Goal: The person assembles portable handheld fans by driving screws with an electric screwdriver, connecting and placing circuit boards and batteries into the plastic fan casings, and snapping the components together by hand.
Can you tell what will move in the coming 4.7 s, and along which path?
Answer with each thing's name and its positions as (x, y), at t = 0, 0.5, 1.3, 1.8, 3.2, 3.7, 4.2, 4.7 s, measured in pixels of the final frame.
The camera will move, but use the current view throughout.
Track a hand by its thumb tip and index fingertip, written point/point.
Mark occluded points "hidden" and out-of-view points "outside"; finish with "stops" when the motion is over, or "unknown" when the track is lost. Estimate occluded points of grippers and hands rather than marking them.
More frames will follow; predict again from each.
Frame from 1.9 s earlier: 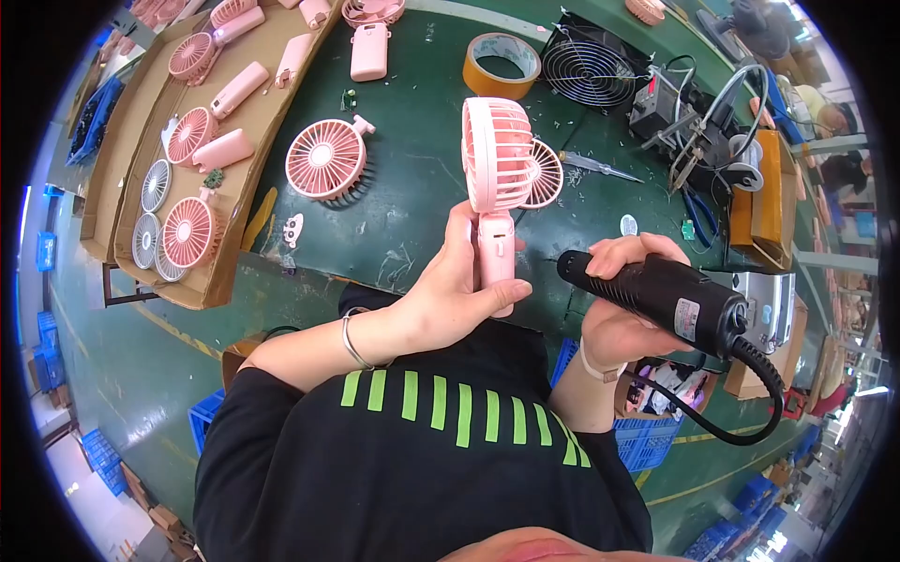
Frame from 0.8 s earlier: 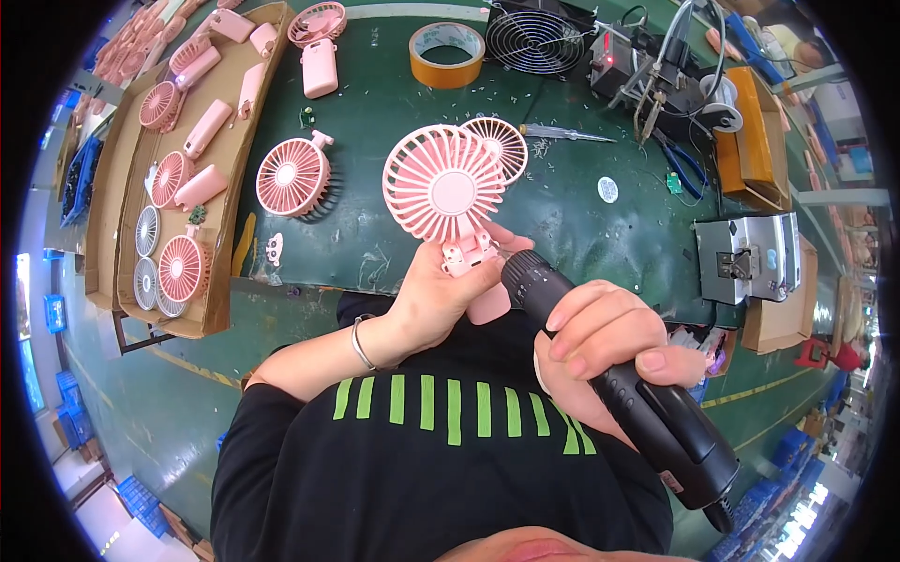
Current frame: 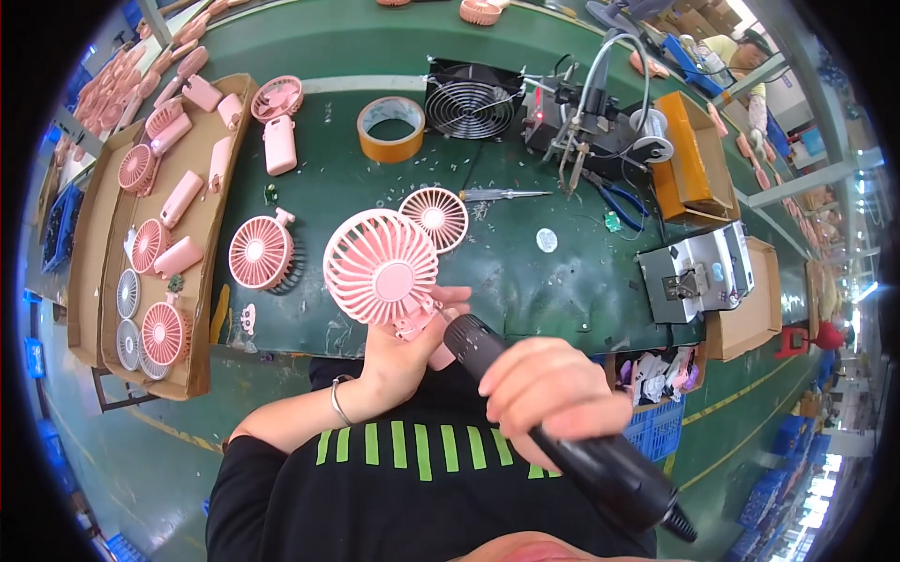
pink handheld fan: (394, 285) (362, 305) (293, 246) (225, 65) stops
pink handheld fan: (149, 155) (149, 155) (149, 155) (149, 155) (322, 231) (404, 235) (426, 268) (433, 272)
black electric screwdriver: (560, 419) (499, 437) (557, 375) (530, 344) (509, 347) (525, 320) (523, 388) (532, 385)
pink fan handle cover: hidden hidden hidden hidden (329, 299) (417, 298) hidden hidden
left hand: (447, 314)/(449, 290) (451, 344)/(453, 312) (376, 290)/(360, 248) (229, 124)/(210, 105) (333, 281)/(335, 242) (435, 298)/(423, 241) (442, 313)/(455, 294) (452, 315)/(455, 301)
right hand: (521, 448)/(555, 425) (526, 522)/(528, 508) (601, 450)/(565, 336) (520, 352)/(506, 303) (479, 323)/(492, 308) (542, 342)/(518, 258) (531, 420)/(567, 374) (615, 451)/(559, 373)

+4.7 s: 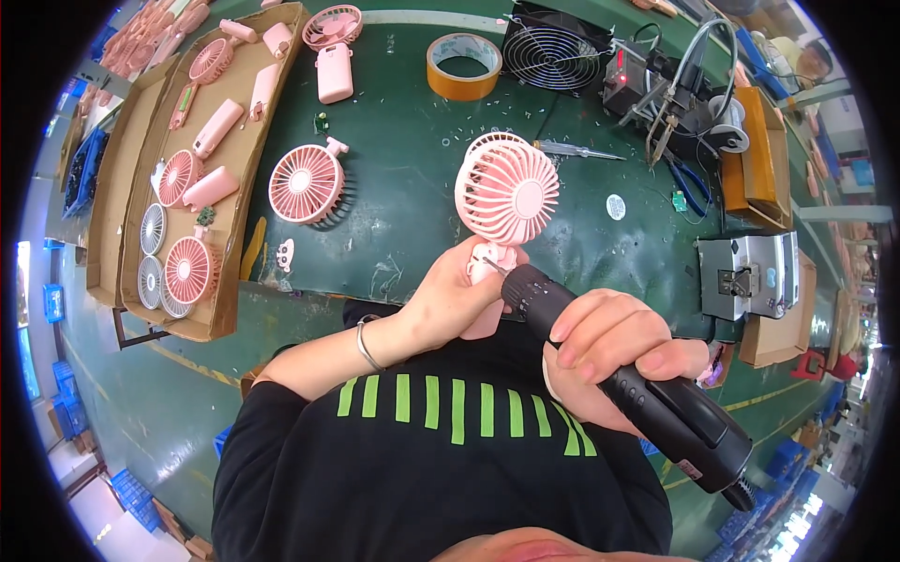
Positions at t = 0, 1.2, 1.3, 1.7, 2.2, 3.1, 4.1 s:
pink handheld fan: (501, 225) (477, 230) (482, 229) (480, 245) (480, 211) (473, 229) (507, 235)
black electric screwdriver: (629, 377) (688, 359) (712, 303) (673, 250) (664, 249) stops
left hand: (514, 275)/(517, 259) (507, 287)/(524, 245) (502, 284)/(528, 244) (501, 285)/(523, 242) (484, 224)/(495, 193) (497, 248)/(497, 225) (513, 264)/(528, 268)
right hand: (679, 453)/(650, 365) (698, 446)/(711, 318) (736, 391)/(735, 270) (681, 262)/(658, 257) (489, 266)/(517, 230) (492, 277)/(510, 253) (527, 250)/(533, 208)

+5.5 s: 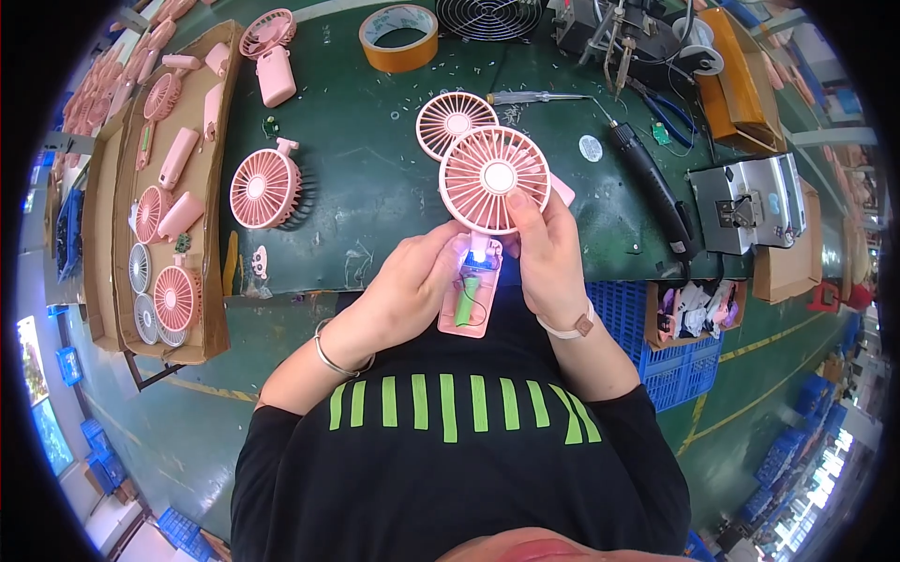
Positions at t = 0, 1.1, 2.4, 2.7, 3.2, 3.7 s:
pink handheld fan: (487, 219) (497, 224) (447, 176) (450, 188) (395, 154) (380, 157)
pink fan handle cover: (560, 190) (560, 190) (560, 190) (560, 190) (528, 186) (504, 178)
left hand: (462, 242)/(478, 239) (463, 228)/(509, 256) (454, 206)/(485, 186) (453, 218)/(476, 205) (403, 172)/(434, 145) (396, 169)/(419, 141)
right hand: (518, 189)/(504, 167) (525, 206)/(522, 168) (485, 227)/(510, 161) (470, 232)/(481, 189) (545, 200)/(550, 164) (501, 203)/(508, 167)

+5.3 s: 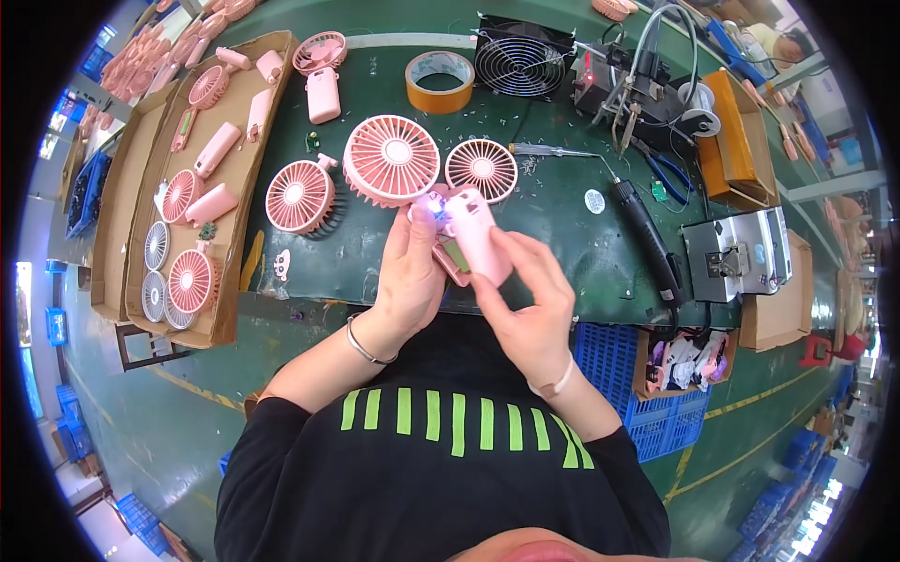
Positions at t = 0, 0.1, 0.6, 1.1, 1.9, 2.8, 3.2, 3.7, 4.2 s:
pink handheld fan: (412, 188) (419, 191) (428, 191) (454, 202) (480, 192) (447, 225) (461, 226) stops
black electric screwdriver: (647, 240) (647, 240) (647, 240) (647, 240) (647, 240) (667, 255) (610, 328) (581, 325) (546, 280)
pink fan handle cover: (478, 237) (461, 241) (454, 245) (469, 267) (488, 251) hidden hidden hidden hidden
left hand: (416, 204)/(447, 189) (442, 210)/(456, 189) (453, 216)/(456, 193) (471, 238)/(480, 204) (489, 249)/(499, 208) (486, 273)/(494, 250) (496, 274)/(505, 246) (499, 283)/(511, 257) (502, 275)/(507, 250)
right hand: (484, 279)/(500, 232) (470, 280)/(483, 233) (467, 284)/(473, 237) (482, 280)/(467, 280) (693, 300)/(657, 280) (749, 299)/(636, 202) (632, 368)/(641, 322) (568, 357)/(603, 329) (605, 374)/(597, 335)

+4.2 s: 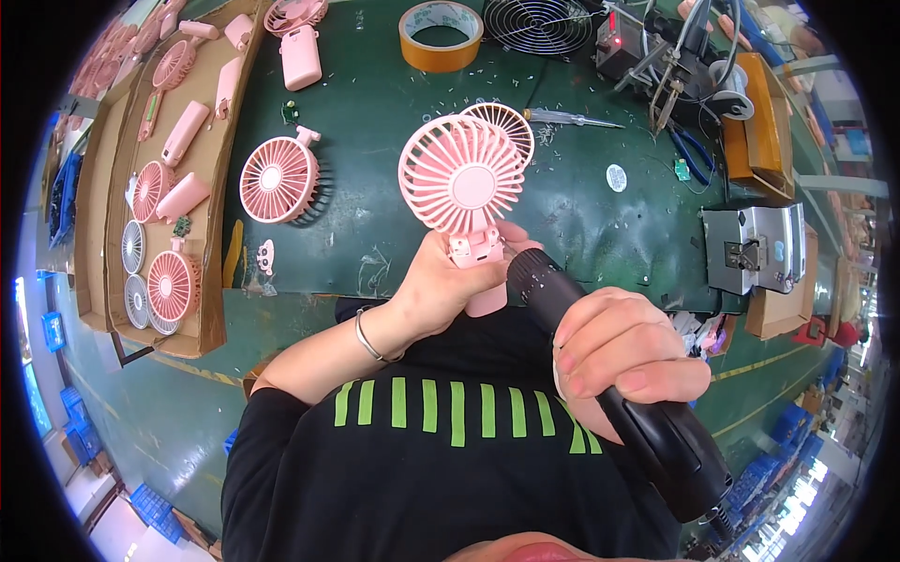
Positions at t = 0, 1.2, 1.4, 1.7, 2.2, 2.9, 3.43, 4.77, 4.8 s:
pink handheld fan: (470, 211) (475, 208) (485, 215) (496, 218) (501, 222) (459, 184) (388, 120) outside outside
black electric screwdriver: (619, 379) (615, 384) (618, 384) (629, 376) (622, 388) (664, 356) (629, 318) (627, 330) (625, 330)
left hand: (515, 265)/(520, 234) (510, 249)/(514, 237) (516, 246)/(521, 244) (523, 245)/(526, 243) (523, 254)/(524, 243) (503, 271)/(481, 186) (415, 193)/(408, 164) (193, 87)/(190, 80) (192, 85)/(190, 79)
right hand: (640, 419)/(637, 379) (655, 432)/(626, 388) (658, 432)/(629, 389) (676, 432)/(639, 382) (641, 438)/(625, 396) (677, 374)/(679, 331) (670, 369)/(578, 261) (567, 304)/(586, 284) (575, 310)/(586, 286)

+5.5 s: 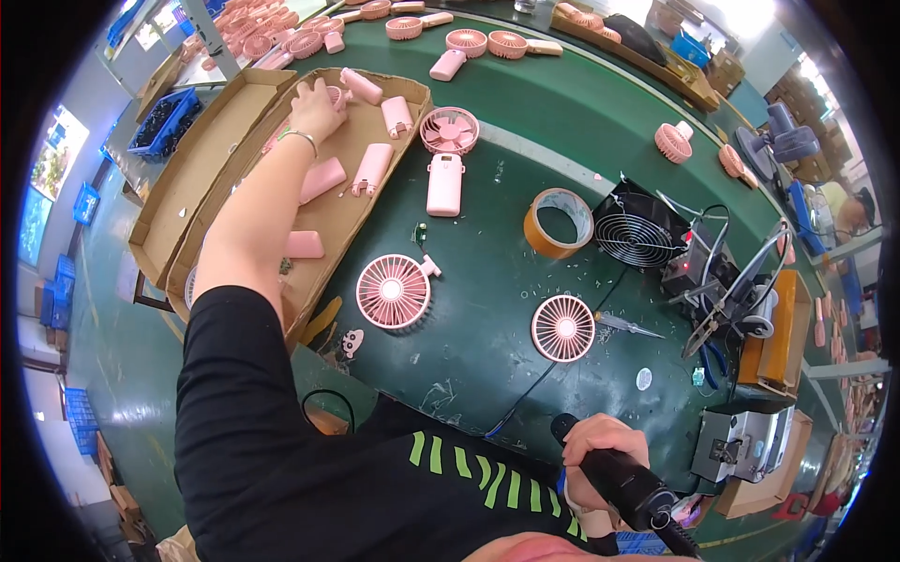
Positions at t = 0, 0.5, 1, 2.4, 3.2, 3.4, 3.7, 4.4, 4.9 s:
pink handheld fan with open handle: (332, 97) (318, 109) (557, 383) (560, 417) (556, 428) (554, 430) (555, 432) (554, 410) (557, 410)
black electric screwdriver: (616, 473) (646, 477) (679, 452) (680, 426) stops
left hand: (342, 108)/(318, 88) (322, 99)/(316, 87) (510, 402)/(520, 315) (526, 432)/(559, 388) (523, 452)/(561, 411) (520, 456)/(561, 415) (526, 453)/(566, 413) (518, 422)/(534, 361) (554, 396)/(545, 322)
right hand: (587, 455)/(593, 438) (662, 507)/(631, 436) (692, 448)/(675, 436) (587, 420)/(573, 391) (582, 416)/(577, 389) (569, 419)/(569, 393) (569, 415)/(563, 396) (578, 419)/(573, 388) (556, 433)/(548, 409)

